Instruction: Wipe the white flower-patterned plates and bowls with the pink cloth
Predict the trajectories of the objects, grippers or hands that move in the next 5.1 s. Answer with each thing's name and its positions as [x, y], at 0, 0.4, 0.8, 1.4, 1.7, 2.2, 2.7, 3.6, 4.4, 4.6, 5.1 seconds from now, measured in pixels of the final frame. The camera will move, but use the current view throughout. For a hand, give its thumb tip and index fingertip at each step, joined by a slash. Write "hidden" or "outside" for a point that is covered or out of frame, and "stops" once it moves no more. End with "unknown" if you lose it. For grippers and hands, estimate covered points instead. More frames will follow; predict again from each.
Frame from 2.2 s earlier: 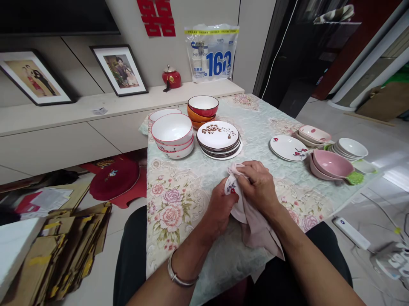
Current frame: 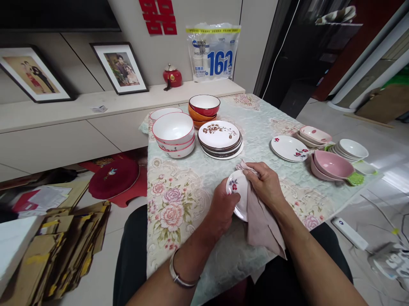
left hand: [243, 199]/[244, 181] [243, 200]/[244, 187] [245, 198]/[243, 181] [242, 200]/[243, 181] [241, 200]/[241, 181] [241, 200]/[240, 183] [241, 200]/[240, 182] [242, 200]/[242, 184] [241, 200]/[241, 180] [240, 197]/[236, 175] [241, 201]/[241, 180]
right hand: [245, 170]/[241, 165] [240, 174]/[234, 168] [243, 171]/[240, 165] [242, 173]/[239, 166] [242, 174]/[238, 167] [241, 174]/[238, 166] [241, 174]/[238, 166] [234, 180]/[228, 175] [245, 174]/[243, 171] [249, 171]/[248, 169] [241, 175]/[237, 175]

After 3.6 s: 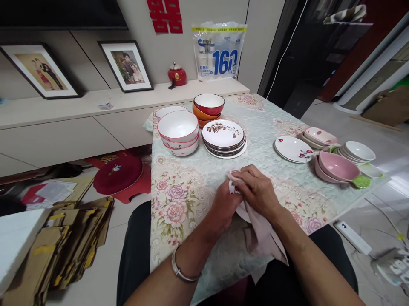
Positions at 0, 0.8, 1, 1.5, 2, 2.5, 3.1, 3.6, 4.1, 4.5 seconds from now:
small white plate with red flowers: [242, 198] [244, 196] [242, 189] [244, 194] [244, 194] [243, 188] [243, 192] [244, 189] stops
pink cloth: [264, 228] [265, 222] [261, 218] [263, 224] [263, 224] [256, 219] [258, 221] stops
left hand: [245, 199]/[245, 183] [245, 199]/[244, 179] [243, 196]/[240, 174] [245, 200]/[245, 180] [244, 201]/[245, 180] [247, 198]/[244, 174] [247, 201]/[248, 178] [247, 200]/[245, 171] stops
right hand: [238, 179]/[231, 174] [248, 174]/[246, 171] [252, 170]/[251, 168] [244, 174]/[240, 174] [244, 174]/[242, 174] [249, 171]/[247, 170] [248, 172]/[246, 168] [248, 171]/[245, 169] [245, 174]/[244, 178] [248, 175]/[246, 179]

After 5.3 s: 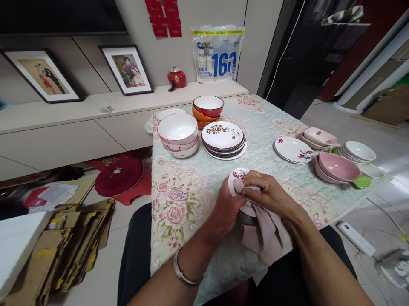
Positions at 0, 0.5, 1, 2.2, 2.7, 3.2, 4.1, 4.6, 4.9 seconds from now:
pink cloth: [264, 229] [265, 230] [265, 230] [261, 225] [261, 228] [264, 229] [264, 230] [271, 234] [265, 233]
right hand: [241, 189]/[241, 192] [239, 189]/[239, 191] [237, 191]/[235, 193] [251, 176]/[251, 178] [244, 178]/[242, 182] [246, 180]/[245, 183] [246, 178]/[244, 180] [251, 195]/[257, 205] [239, 189]/[237, 192]

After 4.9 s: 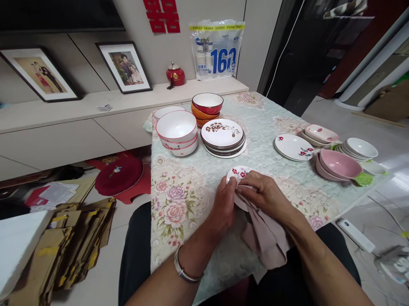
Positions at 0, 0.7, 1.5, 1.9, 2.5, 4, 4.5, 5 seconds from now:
left hand: [240, 177]/[242, 175] [240, 179]/[242, 177] [240, 174]/[243, 176] [240, 176]/[243, 176] [241, 178]/[243, 176] [242, 179]/[244, 176] [244, 179]/[245, 175] [247, 184]/[245, 174]
right hand: [239, 187]/[237, 191] [248, 198]/[253, 206] [248, 180]/[250, 186] [247, 179]/[247, 181] [243, 182]/[239, 185] [246, 176]/[242, 176] [243, 184]/[238, 183] [244, 180]/[239, 179]

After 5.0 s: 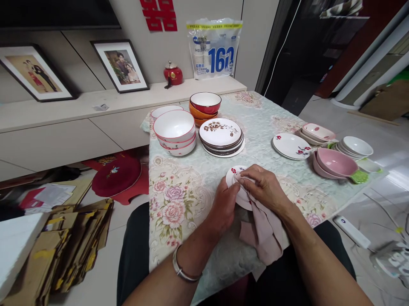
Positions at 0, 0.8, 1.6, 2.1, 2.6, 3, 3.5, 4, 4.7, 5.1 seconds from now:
left hand: [245, 183]/[244, 173] [243, 182]/[241, 174] [242, 179]/[240, 174] [240, 176]/[240, 175] [240, 179]/[241, 176] [244, 184]/[242, 175] [244, 190]/[243, 177] stops
right hand: [242, 179]/[237, 178] [241, 177]/[238, 179] [247, 173]/[247, 178] [240, 180]/[238, 184] [249, 190]/[248, 193] [247, 177]/[246, 181] [251, 179]/[252, 183] [250, 179]/[249, 182] [242, 179]/[241, 182] [259, 180]/[260, 184]

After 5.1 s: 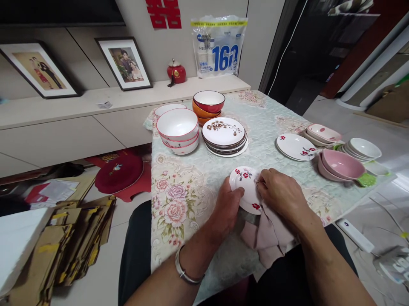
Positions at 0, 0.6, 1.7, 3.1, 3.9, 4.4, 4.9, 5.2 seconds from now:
small white plate with red flowers: [248, 190] [248, 189] [246, 182] [235, 175] [260, 171] [250, 185] [253, 186] [248, 188]
pink cloth: [268, 231] [268, 230] [266, 230] [272, 240] [273, 214] [267, 227] [271, 224] [267, 231]
left hand: [247, 192]/[246, 177] [248, 191]/[246, 176] [238, 171]/[238, 165] [225, 167]/[228, 164] [244, 174]/[244, 169] [254, 183]/[250, 175] [258, 187]/[253, 174] [257, 190]/[250, 173]
right hand: [263, 181]/[263, 185] [259, 177]/[258, 181] [243, 176]/[239, 177] [237, 195]/[234, 191] [280, 164]/[277, 160] [256, 168]/[250, 161] [260, 165]/[254, 164] [243, 175]/[235, 175]

